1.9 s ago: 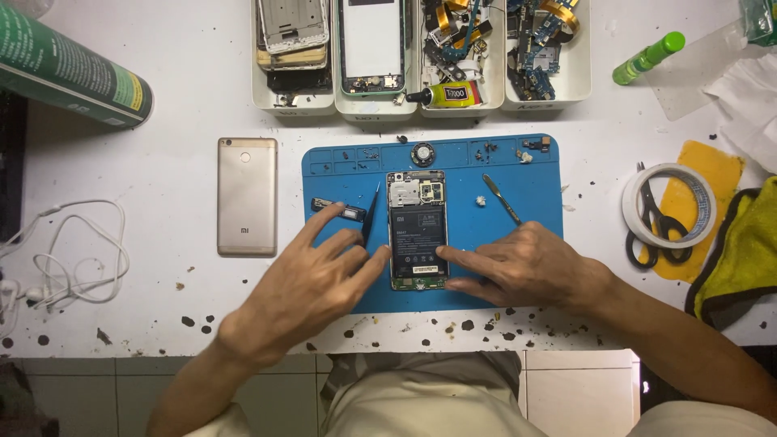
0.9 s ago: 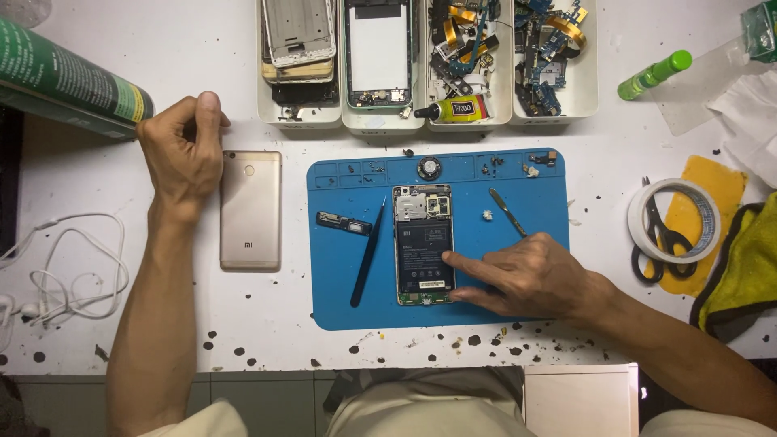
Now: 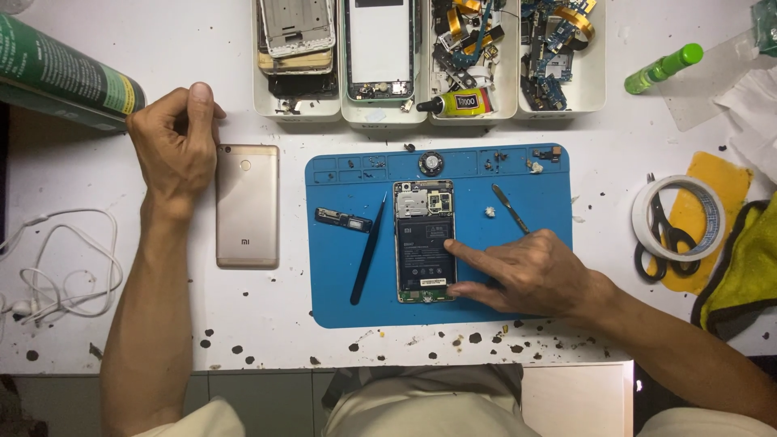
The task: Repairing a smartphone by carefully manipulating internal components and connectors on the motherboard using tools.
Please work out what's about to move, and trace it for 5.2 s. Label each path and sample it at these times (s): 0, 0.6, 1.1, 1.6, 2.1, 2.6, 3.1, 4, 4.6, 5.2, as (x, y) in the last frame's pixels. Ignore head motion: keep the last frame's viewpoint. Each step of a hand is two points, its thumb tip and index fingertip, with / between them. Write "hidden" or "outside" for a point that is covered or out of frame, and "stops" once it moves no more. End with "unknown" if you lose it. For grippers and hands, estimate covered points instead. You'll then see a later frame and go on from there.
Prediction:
right hand: (455, 296)/(450, 248) (451, 283)/(448, 245) (452, 284)/(448, 249) (456, 281)/(451, 250) (458, 274)/(451, 247) (476, 257)/(452, 245) (476, 258)/(455, 250) (474, 257)/(451, 250) (467, 267)/(449, 252) (470, 279)/(451, 270)

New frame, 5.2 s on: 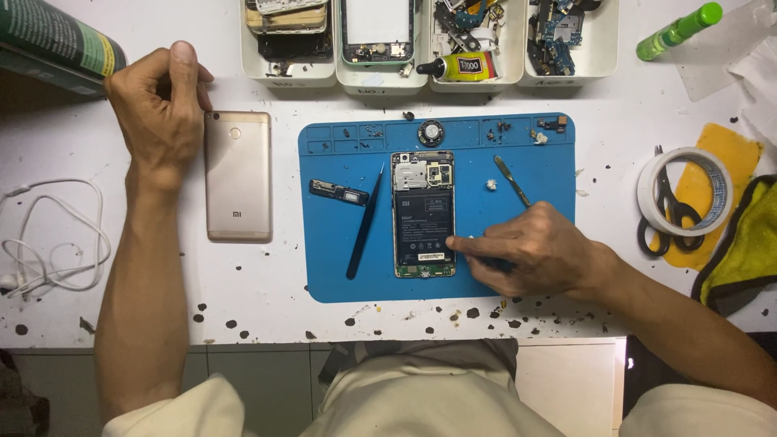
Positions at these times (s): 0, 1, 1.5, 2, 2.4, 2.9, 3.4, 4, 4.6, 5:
small precision screwdriver: (495, 263) (498, 268) (499, 271) hidden hidden hidden hidden (493, 234) hidden hidden
right hand: (470, 253)/(450, 243) (471, 269)/(451, 257) (475, 256)/(455, 251) (485, 232)/(451, 215) (487, 226)/(451, 206) (494, 224)/(452, 204) (489, 230)/(450, 208) (467, 227)/(452, 204) (445, 236)/(440, 194) (438, 240)/(428, 192)

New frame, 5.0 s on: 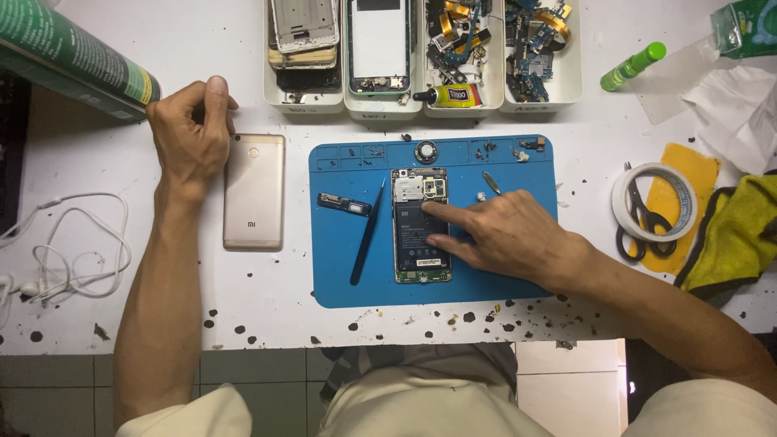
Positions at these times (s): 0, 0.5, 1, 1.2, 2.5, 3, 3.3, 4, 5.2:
small precision screwdriver: hidden hidden hidden hidden (522, 156) (497, 153) (508, 154) (473, 169) (471, 168)
left hand: (218, 77)/(234, 114) (218, 79)/(233, 116) (219, 79)/(236, 115) (217, 77)/(233, 106) (434, 201)/(435, 167) (425, 175)/(434, 154) (401, 134)/(397, 135) (428, 198)/(427, 164) (423, 193)/(423, 163)
right hand: (435, 246)/(425, 204) (422, 244)/(409, 209) (413, 243)/(406, 213) (412, 243)/(407, 215) (520, 159)/(513, 149) (503, 173)/(497, 146) (502, 168)/(508, 149) (472, 174)/(471, 165) (471, 169)/(467, 167)

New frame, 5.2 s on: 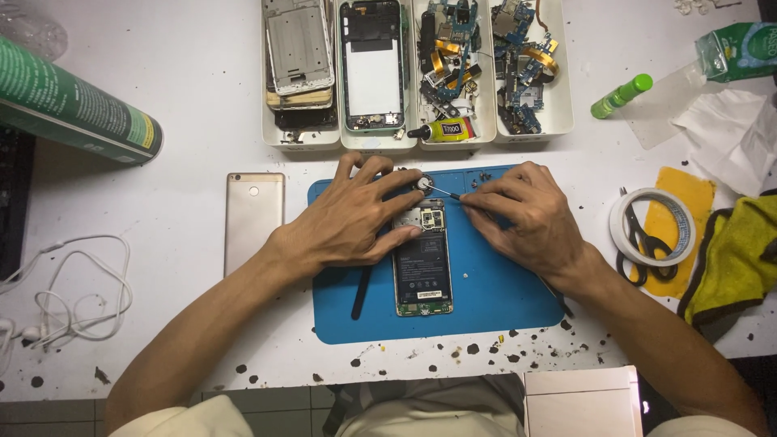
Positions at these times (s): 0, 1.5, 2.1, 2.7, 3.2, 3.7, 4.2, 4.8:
small precision screwdriver: (467, 200) (500, 182) (479, 195) (513, 167) (506, 174) (506, 173) (504, 176) (489, 192)
left hand: (420, 228)/(419, 196) (323, 170)/(324, 168) (292, 170)/(288, 169) stops
right hand: (467, 201)/(464, 199) (503, 183)/(499, 161) (486, 203)/(471, 187) (518, 164)/(520, 155) (503, 171)/(505, 167) (500, 175)/(501, 170) (503, 175)/(504, 170) (489, 183)/(486, 178)

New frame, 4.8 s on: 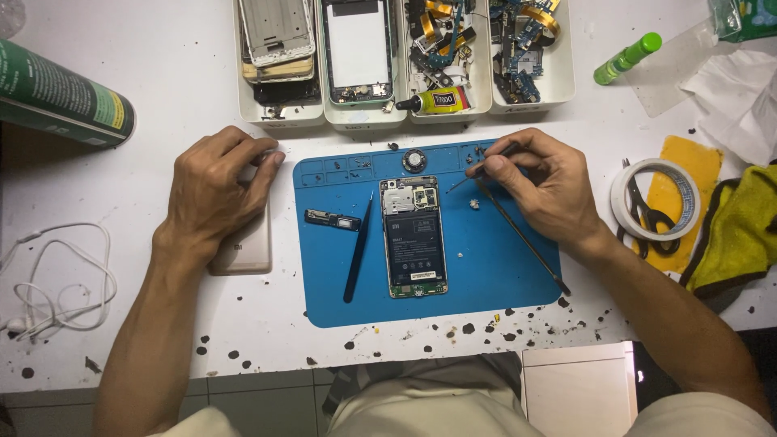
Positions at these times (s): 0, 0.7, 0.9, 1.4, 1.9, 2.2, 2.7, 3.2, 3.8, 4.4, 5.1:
small precision screwdriver: (486, 168) (483, 164) (485, 162) (478, 170) (471, 164) (463, 158) (464, 155) (470, 155) (462, 159) stops
right hand: (486, 158)/(482, 153) (485, 158)/(485, 151) (487, 158)/(490, 147) (476, 167)/(484, 158) (474, 159)/(480, 151) (459, 152)/(461, 145) (458, 149)/(460, 144) (472, 147)/(475, 142) (458, 154)/(461, 149) stops

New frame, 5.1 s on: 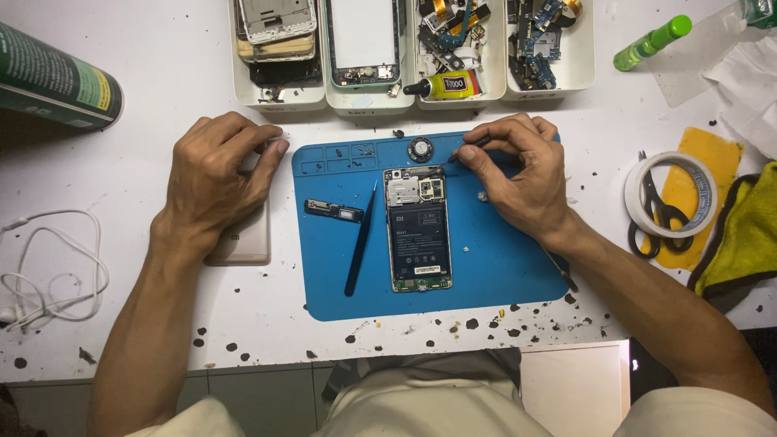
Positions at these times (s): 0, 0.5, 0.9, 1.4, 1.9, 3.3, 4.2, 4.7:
black tweezers: (361, 243) (361, 243) (361, 243) (361, 243) (361, 243) (368, 198) stops
left hand: (282, 137)/(282, 133) (281, 137)/(280, 134) (281, 137)/(279, 134) (281, 137)/(280, 134) (290, 148)/(288, 139) (350, 204)/(357, 201) (353, 203)/(359, 206) (356, 205)/(361, 207)
right hand: (466, 142)/(469, 138) (464, 147)/(468, 141) (465, 149)/(469, 141) (462, 153)/(466, 143) stops

